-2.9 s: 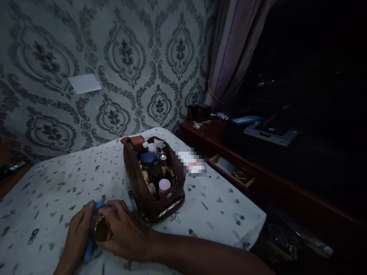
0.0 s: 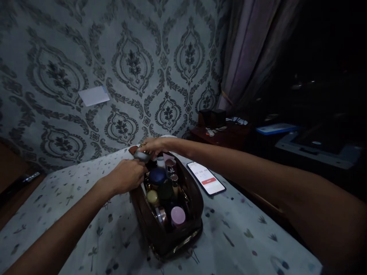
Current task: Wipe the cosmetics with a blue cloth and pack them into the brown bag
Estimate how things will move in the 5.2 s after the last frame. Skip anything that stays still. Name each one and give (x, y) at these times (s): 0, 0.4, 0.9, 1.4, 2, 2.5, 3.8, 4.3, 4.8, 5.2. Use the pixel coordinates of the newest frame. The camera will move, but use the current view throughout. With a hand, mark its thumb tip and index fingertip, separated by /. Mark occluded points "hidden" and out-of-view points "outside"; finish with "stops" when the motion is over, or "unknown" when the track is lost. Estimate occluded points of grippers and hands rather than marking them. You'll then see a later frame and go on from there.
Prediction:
gold-lidded cosmetic jar: (143, 154) (146, 158) (147, 159) (149, 161) (149, 164) stops
blue cloth: hidden hidden hidden (137, 167) (130, 187) (113, 198) (76, 224) stops
left hand: (141, 174)/(145, 176) (140, 175)/(144, 177) (140, 175)/(146, 174) (143, 164)/(147, 164) (132, 179)/(134, 168) (118, 189)/(118, 178) (139, 148)/(145, 152) (145, 147)/(144, 146) (148, 146)/(148, 143) (150, 149)/(148, 140)
right hand: (137, 153)/(141, 155) (144, 165)/(145, 161) unknown

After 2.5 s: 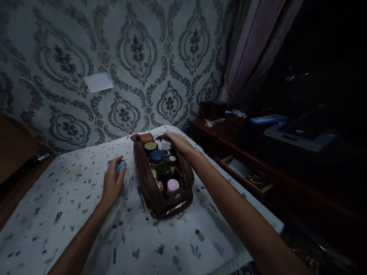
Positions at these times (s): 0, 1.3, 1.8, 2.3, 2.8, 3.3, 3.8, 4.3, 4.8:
blue cloth: (120, 170) (90, 191) stops
left hand: (124, 164)/(123, 157) (142, 133)/(147, 137) (147, 132)/(146, 132) (151, 131)/(150, 128) (153, 132)/(151, 125) (155, 132)/(157, 130) (153, 139)/(160, 134) (152, 143)/(162, 137) (147, 147)/(159, 139)

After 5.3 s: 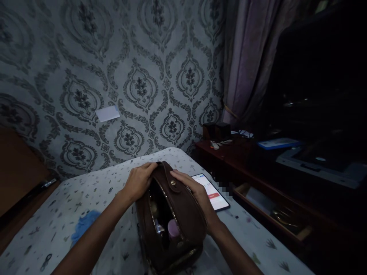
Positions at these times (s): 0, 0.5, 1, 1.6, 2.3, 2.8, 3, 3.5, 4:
brown leather cosmetic bag: (170, 217) (169, 217) (168, 217) (168, 217) (167, 218) (167, 219) (167, 218) (162, 222) (163, 221)
left hand: (149, 175)/(159, 168) (132, 175)/(137, 170) (134, 168)/(139, 168) (140, 158)/(147, 166) (148, 182)/(155, 168) (150, 174)/(158, 163) (150, 175)/(160, 165) (147, 178)/(157, 165) (149, 173)/(157, 164)
right hand: (177, 188)/(169, 172) (175, 191)/(168, 175) (173, 192)/(165, 177) (165, 193)/(154, 177) (165, 195)/(155, 175) (167, 185)/(162, 161) (170, 168)/(164, 163) (136, 203)/(156, 170) (139, 203)/(152, 168)

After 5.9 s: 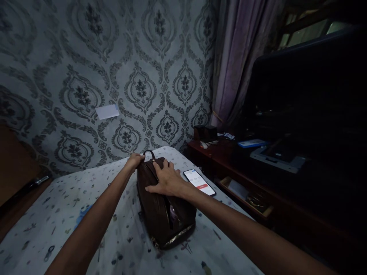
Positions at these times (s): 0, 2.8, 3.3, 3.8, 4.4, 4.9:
right hand: (146, 191)/(154, 162) (147, 188)/(153, 169) (154, 182)/(162, 168) (156, 179)/(164, 171) (158, 184)/(166, 171) (159, 184)/(166, 165)

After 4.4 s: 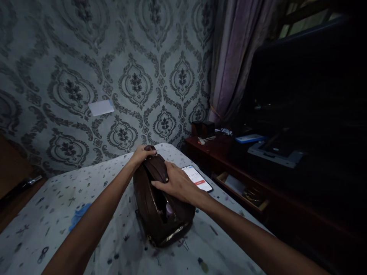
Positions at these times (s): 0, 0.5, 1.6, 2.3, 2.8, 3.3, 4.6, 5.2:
left hand: (157, 152)/(154, 154) (154, 156)/(153, 153) (143, 153)/(139, 160) (140, 157)/(138, 164) (142, 157)/(139, 164) (143, 157)/(140, 165) (162, 150)/(158, 154) (164, 155)/(160, 157)
right hand: (154, 182)/(162, 168) (155, 181)/(162, 162) (153, 182)/(163, 161) (153, 182)/(162, 163) (153, 182)/(161, 162) (154, 177)/(161, 162) (164, 171)/(162, 167) (161, 176)/(162, 168)

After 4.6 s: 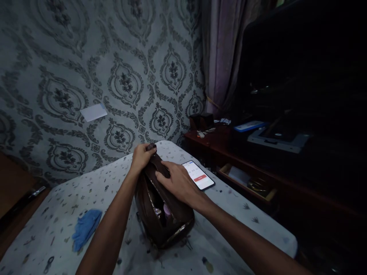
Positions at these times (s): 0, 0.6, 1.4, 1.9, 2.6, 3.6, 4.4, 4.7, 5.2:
left hand: (156, 149)/(153, 153) (157, 154)/(154, 156) (138, 163)/(135, 166) (141, 168)/(137, 173) (157, 158)/(155, 159) (159, 156)/(155, 160) (160, 157)/(155, 160) (161, 157)/(155, 160) (164, 159)/(157, 163)
right hand: (158, 172)/(157, 167) (156, 176)/(157, 167) (158, 180)/(159, 165) (158, 181)/(158, 166) (167, 184)/(166, 172) (164, 184)/(162, 174) (158, 183)/(157, 171) (158, 183)/(158, 164) (159, 186)/(158, 168)

